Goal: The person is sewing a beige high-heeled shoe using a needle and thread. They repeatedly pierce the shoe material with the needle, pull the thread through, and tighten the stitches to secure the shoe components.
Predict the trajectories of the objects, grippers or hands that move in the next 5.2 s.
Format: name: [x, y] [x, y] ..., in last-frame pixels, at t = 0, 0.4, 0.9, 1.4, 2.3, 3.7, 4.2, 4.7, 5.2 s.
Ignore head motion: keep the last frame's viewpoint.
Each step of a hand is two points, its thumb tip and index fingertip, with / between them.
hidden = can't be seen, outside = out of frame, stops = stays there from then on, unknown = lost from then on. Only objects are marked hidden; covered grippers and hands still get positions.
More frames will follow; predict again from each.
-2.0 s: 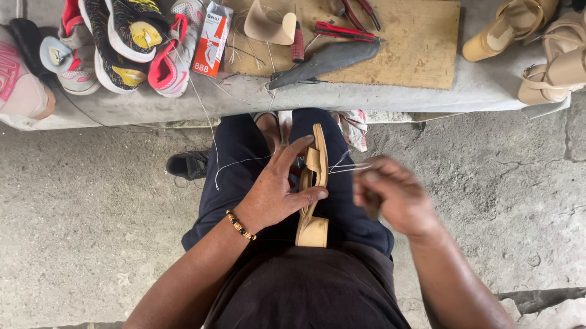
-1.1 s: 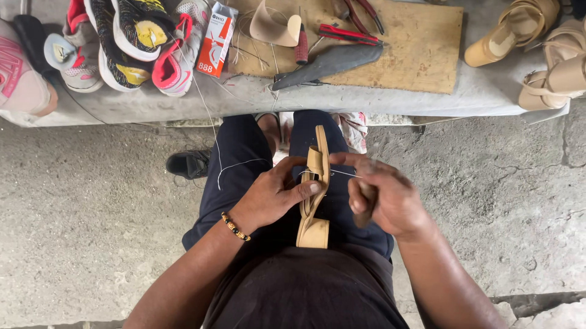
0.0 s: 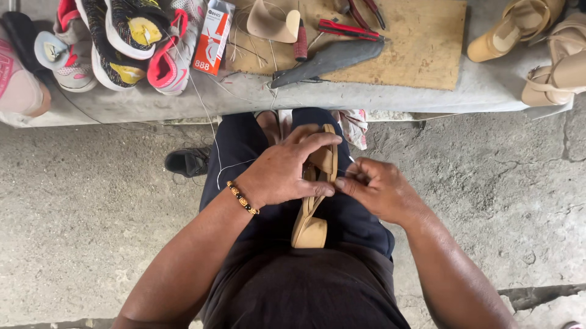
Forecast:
beige high-heeled sandal: [317, 187] [316, 186] [318, 188] [318, 188] [317, 186] [322, 186] [321, 187] [332, 193] [341, 198]
stitching awl needle: [358, 168] [373, 174] [363, 163] [352, 166] [437, 184] [355, 172] [350, 173] [363, 202] hidden
white thread: [240, 164] [348, 167] [344, 164] [336, 164] [355, 156] [306, 172] [295, 170] [241, 169] [241, 169]
left hand: [337, 194]/[337, 135] [333, 190]/[344, 138] [328, 185]/[338, 163] [324, 182]/[314, 122] [324, 186]/[316, 129] [301, 175]/[288, 183] [279, 172]/[267, 162] [333, 213]/[325, 167] [345, 237]/[336, 228]
right hand: [335, 182]/[347, 183] [344, 187]/[353, 166] [364, 170]/[351, 160] [351, 166]/[344, 153] [460, 163]/[453, 153] [328, 172]/[348, 177] [326, 173]/[341, 180] [330, 221]/[344, 205] [347, 229]/[343, 194]

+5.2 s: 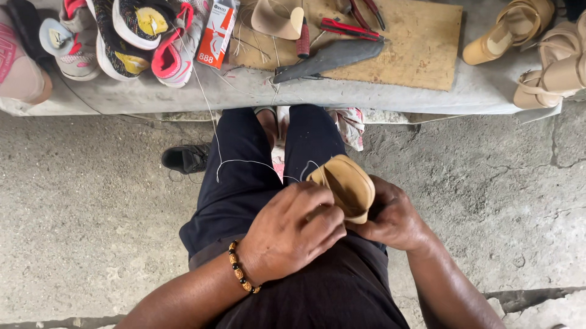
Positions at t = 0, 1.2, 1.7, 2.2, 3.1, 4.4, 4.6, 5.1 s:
beige high-heeled sandal: [342, 188] [324, 186] [327, 177] [335, 143] [323, 160] stops
stitching awl needle: hidden [356, 164] [364, 148] [391, 170] [369, 182] [369, 161] [361, 157] [356, 174]
left hand: [347, 224]/[338, 214] [325, 164]/[314, 148] [322, 163]/[320, 146] [316, 159]/[334, 126] [303, 177]/[334, 145] [319, 181]/[334, 145] stops
right hand: [347, 220]/[344, 186] [332, 175]/[342, 173] [347, 132]/[342, 123] [389, 140]/[384, 134] [372, 186]/[362, 172] [369, 165]/[374, 162] [369, 164]/[375, 164] [356, 179]/[359, 176]

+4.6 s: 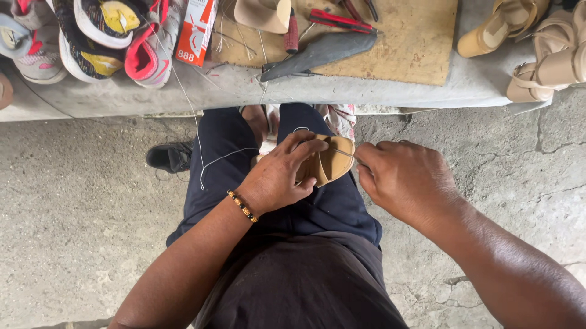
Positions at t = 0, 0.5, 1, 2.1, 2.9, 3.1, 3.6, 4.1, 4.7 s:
stitching awl needle: [355, 158] [349, 175] [351, 156] [359, 155] [359, 159] [353, 158] [364, 165] [351, 177] [352, 178]
right hand: [364, 166]/[369, 166] [350, 180]/[353, 177] [357, 165]/[365, 165] [362, 159]/[362, 155] [366, 170]/[372, 165] [360, 169]/[367, 168] [363, 170]/[366, 164] [359, 187]/[363, 185] [361, 185]/[369, 187]

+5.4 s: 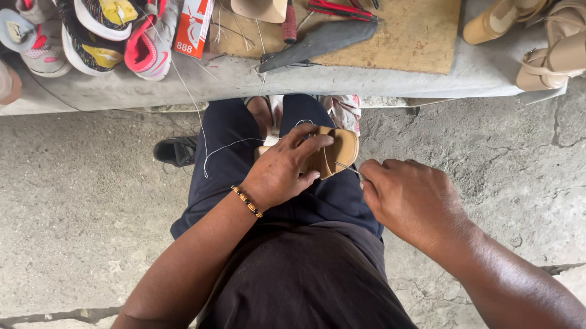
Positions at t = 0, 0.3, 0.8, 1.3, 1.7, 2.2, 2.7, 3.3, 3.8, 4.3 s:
right hand: [366, 182]/[373, 183] [359, 179]/[367, 179] [357, 177]/[357, 169] [362, 183]/[370, 183] [365, 185]/[370, 182] [368, 187]/[374, 186] [362, 180]/[365, 175] [358, 178]/[359, 167] [361, 176]/[364, 163] [364, 173]/[364, 160]

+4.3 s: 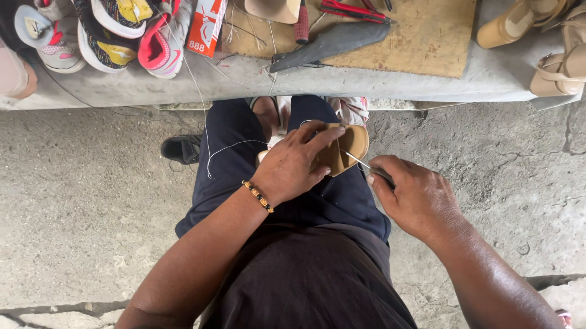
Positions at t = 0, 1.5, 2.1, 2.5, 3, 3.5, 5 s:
stitching awl needle: [375, 171] [380, 185] [383, 181] [365, 172] [373, 170] [368, 168] [363, 167]
left hand: [324, 170]/[341, 130] [318, 160]/[345, 126] [321, 180]/[335, 146] stops
right hand: [373, 176]/[373, 163] [385, 191]/[374, 178] [386, 184]/[376, 172] [375, 185]/[369, 173] [374, 173]/[362, 165] [375, 175]/[365, 166] [370, 172]/[360, 165]

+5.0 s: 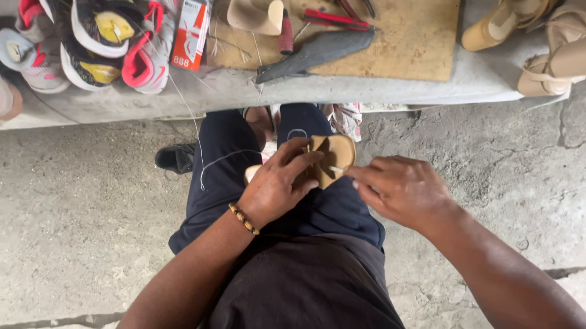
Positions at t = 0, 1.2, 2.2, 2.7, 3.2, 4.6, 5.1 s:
beige high-heeled sandal: [313, 164] [313, 163] [312, 164] [312, 164] [310, 163] [303, 166] [297, 169]
stitching awl needle: [352, 175] [352, 158] [351, 159] [352, 161] [358, 134] [353, 141] [356, 144]
white thread: [232, 154] [232, 154] [232, 154] [232, 154] [232, 154] [232, 154] [260, 141]
left hand: [318, 182]/[321, 153] [318, 181]/[323, 153] [317, 182]/[323, 154] [317, 181]/[323, 151] [296, 169]/[312, 148] [289, 183]/[292, 158] [255, 151]/[255, 153]
right hand: [358, 180]/[349, 173] [362, 166]/[352, 159] [363, 167]/[351, 161] [366, 175]/[355, 163] [345, 148]/[354, 126] [336, 148]/[347, 134] [341, 149]/[344, 142]

